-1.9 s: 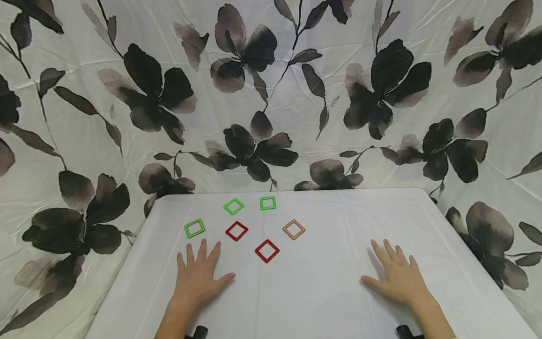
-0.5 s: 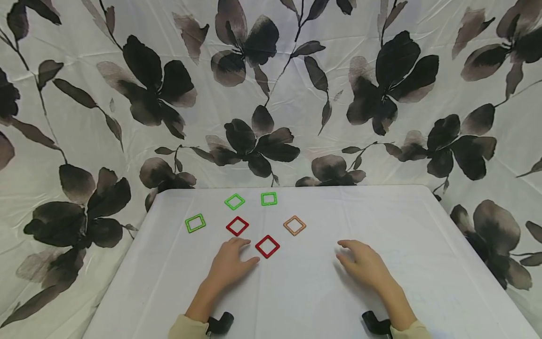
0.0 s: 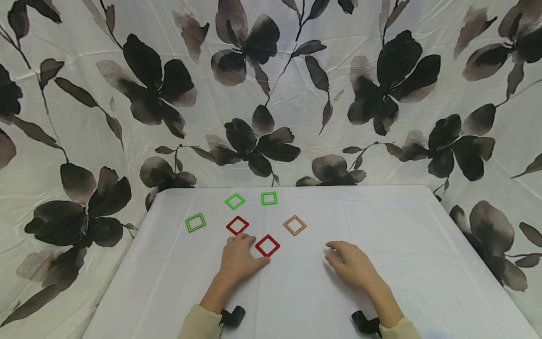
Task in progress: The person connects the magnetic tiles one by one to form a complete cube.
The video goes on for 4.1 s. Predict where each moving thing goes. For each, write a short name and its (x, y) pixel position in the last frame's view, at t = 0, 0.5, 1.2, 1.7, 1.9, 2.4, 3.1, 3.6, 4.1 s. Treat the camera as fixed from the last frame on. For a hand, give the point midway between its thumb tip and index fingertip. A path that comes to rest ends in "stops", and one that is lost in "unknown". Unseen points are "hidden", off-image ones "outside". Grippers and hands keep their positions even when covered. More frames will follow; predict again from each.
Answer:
red square magnetic tile: (268, 246) (271, 245) (278, 248) (284, 253) (285, 253) stops
left hand: (254, 247) (257, 248) (265, 249) (271, 252) stops
right hand: (317, 249) (319, 250) (316, 248) (308, 236) (304, 231) (298, 221) (294, 224) (297, 220) (294, 219)

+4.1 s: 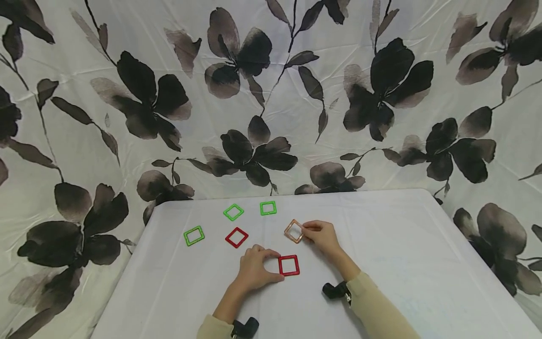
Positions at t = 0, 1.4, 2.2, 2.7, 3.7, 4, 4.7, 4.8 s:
orange and blue square magnetic tile: (295, 232) (289, 249) (287, 252) (287, 250) (288, 259) stops
right hand: (294, 227) (288, 243) (284, 244) (285, 243) (285, 248) (285, 249) (290, 251) (290, 251)

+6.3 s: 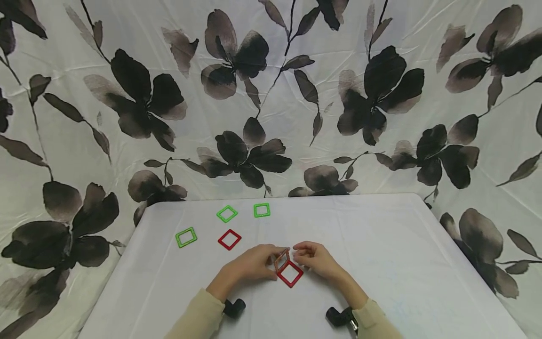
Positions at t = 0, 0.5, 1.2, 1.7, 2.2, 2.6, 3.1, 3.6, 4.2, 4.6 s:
red square magnetic tile: (290, 273) (291, 273) (289, 274) (283, 275) stops
orange and blue square magnetic tile: (282, 261) (286, 263) (282, 264) (274, 269) stops
green square magnetic tile: (262, 210) (262, 210) (262, 210) (262, 210) (262, 210) (262, 210) (261, 210) (269, 212) (282, 222) (286, 230)
left hand: (276, 262) (279, 266) (276, 267) (269, 271) stops
right hand: (286, 252) (286, 253) (289, 251) (286, 238) (272, 217) (263, 212) (258, 214) (263, 214) (278, 217) (283, 226)

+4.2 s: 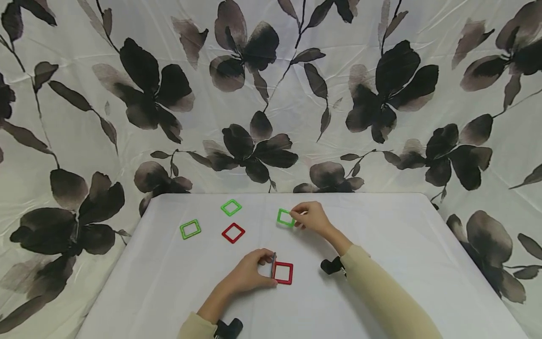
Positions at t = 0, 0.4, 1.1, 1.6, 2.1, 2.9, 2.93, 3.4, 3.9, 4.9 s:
green square magnetic tile: (286, 218) (291, 227) (291, 250) (288, 255) (285, 257) (284, 258) (284, 258) (283, 260) (282, 259) (276, 260)
right hand: (283, 214) (287, 223) (289, 245) (285, 251) (283, 253) (283, 253) (283, 253) (280, 252) (279, 251) (274, 250)

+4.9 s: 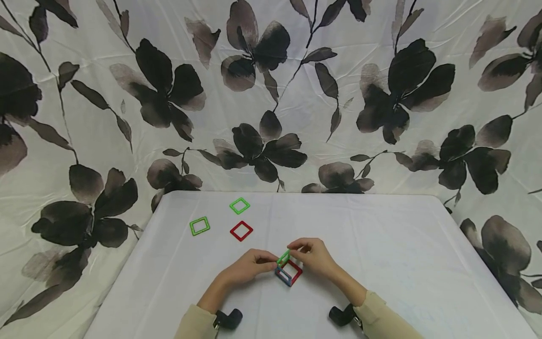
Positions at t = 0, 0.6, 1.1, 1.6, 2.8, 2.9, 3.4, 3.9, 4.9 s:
red square magnetic tile: (290, 272) (284, 268) (276, 276) (272, 277) (273, 277) (274, 277) (280, 273) stops
orange and blue square magnetic tile: (283, 275) (282, 274) (271, 283) (267, 283) (268, 283) (268, 282) (275, 278) stops
green square magnetic tile: (284, 259) (276, 259) (266, 265) (262, 266) (264, 265) (264, 264) (271, 261) stops
red and green square magnetic tile: (241, 231) (241, 231) (241, 231) (241, 231) (276, 225) (281, 228) (298, 237) (297, 249) (288, 258)
left hand: (271, 262) (267, 265) (256, 272) (252, 273) (254, 271) (254, 270) (261, 267) (263, 267) (267, 258)
right hand: (281, 249) (274, 231) (258, 214) (245, 227) (272, 221) (276, 222) (295, 233) (295, 247) (284, 254)

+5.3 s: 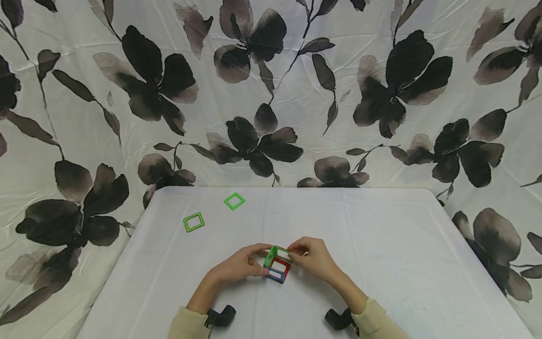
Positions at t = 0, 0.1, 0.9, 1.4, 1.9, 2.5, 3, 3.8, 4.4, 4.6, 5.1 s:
red square magnetic tile: (279, 269) (278, 269) (278, 270) (278, 269) (279, 270) (278, 275) (277, 278) stops
orange and blue square magnetic tile: (275, 275) (275, 276) (275, 275) (276, 276) (276, 276) (275, 281) (273, 286) stops
green square magnetic tile: (270, 257) (271, 258) (269, 259) (269, 260) (269, 261) (268, 264) (267, 268) stops
red and green square magnetic tile: (285, 255) (283, 255) (281, 256) (281, 256) (281, 256) (281, 261) (280, 265) stops
green square magnetic tile: (235, 201) (235, 201) (235, 201) (235, 201) (235, 201) (235, 201) (235, 201) (235, 202) (240, 203) (242, 202) (261, 198)
left hand: (264, 257) (263, 258) (263, 261) (264, 262) (264, 263) (263, 267) (262, 270) stops
right hand: (281, 252) (281, 252) (278, 253) (280, 252) (281, 251) (273, 232) (253, 212) (234, 203) (235, 206) (238, 207) (254, 203)

